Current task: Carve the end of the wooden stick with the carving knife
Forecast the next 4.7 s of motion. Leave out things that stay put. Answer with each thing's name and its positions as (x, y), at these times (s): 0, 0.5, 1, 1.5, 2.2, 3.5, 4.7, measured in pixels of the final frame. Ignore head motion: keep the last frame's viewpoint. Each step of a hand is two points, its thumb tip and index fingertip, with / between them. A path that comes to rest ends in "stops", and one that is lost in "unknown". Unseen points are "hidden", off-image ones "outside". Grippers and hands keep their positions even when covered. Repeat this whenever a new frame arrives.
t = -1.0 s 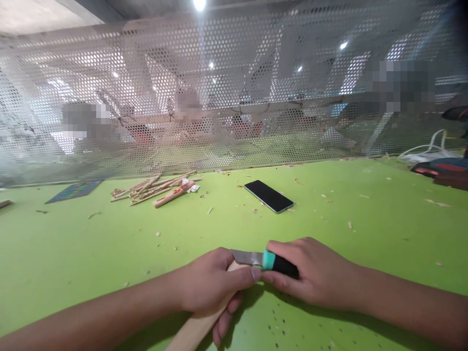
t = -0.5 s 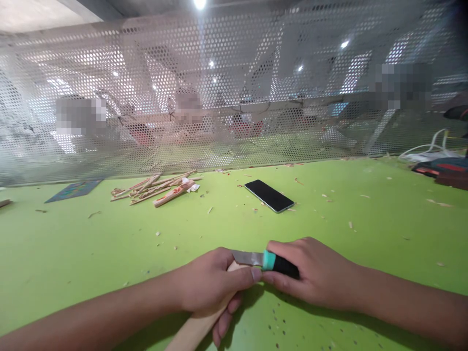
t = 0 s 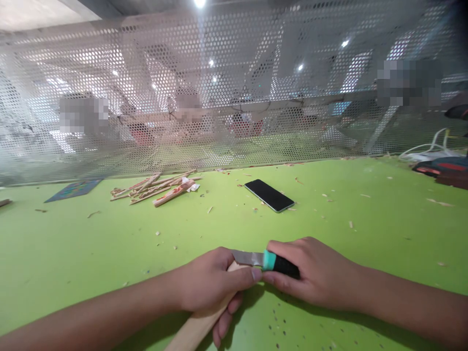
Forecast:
left hand: (269, 273)/(241, 303) (270, 275)/(240, 304) (275, 283)/(240, 305) (275, 284)/(240, 302) (278, 291)/(244, 300) (275, 290)/(244, 298) (276, 287)/(242, 299)

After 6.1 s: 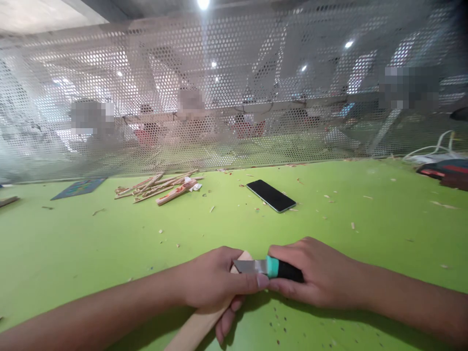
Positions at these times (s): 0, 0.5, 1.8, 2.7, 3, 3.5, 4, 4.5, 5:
carving knife with teal and black handle: (271, 267) (271, 267) (270, 257) (270, 259) (269, 259) (271, 239) (271, 247) (272, 255) (269, 254)
left hand: (279, 289)/(246, 297) (279, 290)/(246, 297) (275, 278)/(251, 276) (274, 268)/(254, 269) (274, 265)/(251, 270) (265, 250)/(252, 267) (268, 265)/(258, 266) (269, 261)/(253, 272) (264, 253)/(251, 269)
right hand: (265, 289)/(285, 281) (266, 289)/(286, 280) (262, 271)/(280, 271) (263, 273)/(281, 274) (263, 274)/(281, 276) (263, 247)/(281, 256) (263, 258)/(280, 264) (266, 271)/(282, 271) (261, 263)/(278, 268)

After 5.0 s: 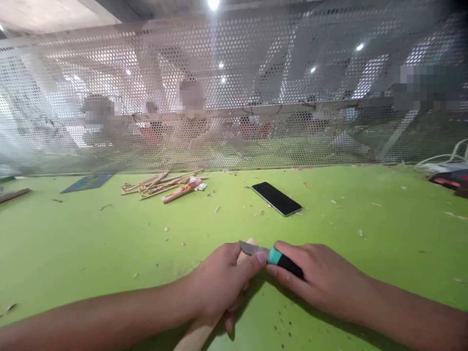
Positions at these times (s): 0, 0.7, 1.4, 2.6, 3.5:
pale flat wooden stick: (211, 314) (210, 311) (211, 311) (210, 302) (216, 302)
carving knife with teal and black handle: (273, 256) (278, 257) (273, 253) (271, 251) (272, 244)
left hand: (269, 255)/(254, 271) (273, 267)/(261, 272) (270, 253)/(256, 266) (272, 252)/(256, 263) (266, 254)/(253, 264)
right hand: (265, 265)/(281, 271) (269, 270)/(286, 271) (265, 263)/(285, 270) (263, 259)/(282, 267) (263, 250)/(284, 265)

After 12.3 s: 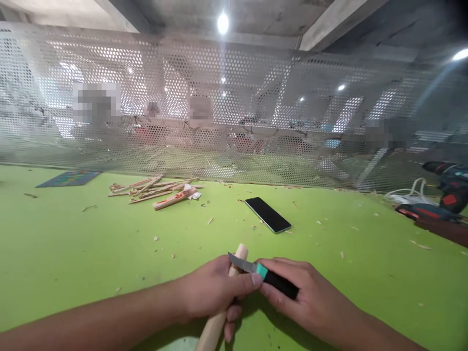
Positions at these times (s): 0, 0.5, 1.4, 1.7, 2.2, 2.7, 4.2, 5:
pale flat wooden stick: (220, 312) (218, 315) (220, 317) (220, 317) (220, 316) (218, 320) (232, 309) (225, 311)
carving knife with teal and black handle: (262, 272) (263, 259) (264, 261) (264, 261) (262, 270) (265, 255) (269, 254) (266, 273)
left hand: (272, 282)/(246, 289) (265, 266)/(245, 285) (270, 271)/(249, 284) (269, 270)/(248, 284) (278, 283)/(250, 291) (270, 277)/(246, 298) (267, 282)/(258, 255) (267, 277)/(252, 276)
right hand: (257, 288)/(260, 292) (258, 269)/(261, 276) (257, 272)/(263, 281) (257, 272)/(266, 282) (255, 284)/(259, 293) (264, 259)/(262, 263) (264, 263)/(271, 275) (261, 286)/(265, 292)

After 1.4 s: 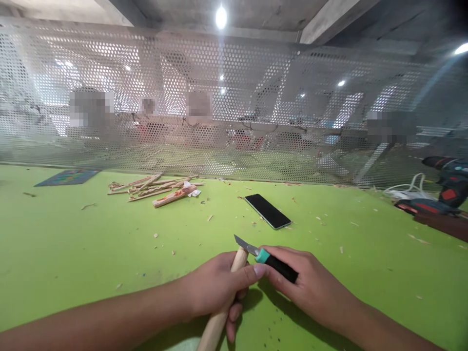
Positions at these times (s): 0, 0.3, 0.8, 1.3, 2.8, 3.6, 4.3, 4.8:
pale flat wooden stick: (221, 312) (221, 312) (221, 311) (218, 314) (232, 304) (225, 306) (220, 307) (223, 309)
carving knife with teal and black handle: (264, 256) (264, 256) (262, 265) (265, 251) (269, 250) (266, 268) (265, 261) (275, 239)
left hand: (270, 266)/(249, 280) (269, 266)/(248, 280) (278, 278)/(250, 287) (270, 272)/(246, 294) (267, 277)/(258, 251) (267, 272)/(252, 272) stops
right hand: (257, 268)/(263, 277) (257, 268)/(266, 277) (255, 279)/(259, 288) (264, 255)/(262, 259) (264, 259)/(271, 271) (261, 281)/(265, 287) (263, 269)/(264, 271) (270, 247)/(267, 245)

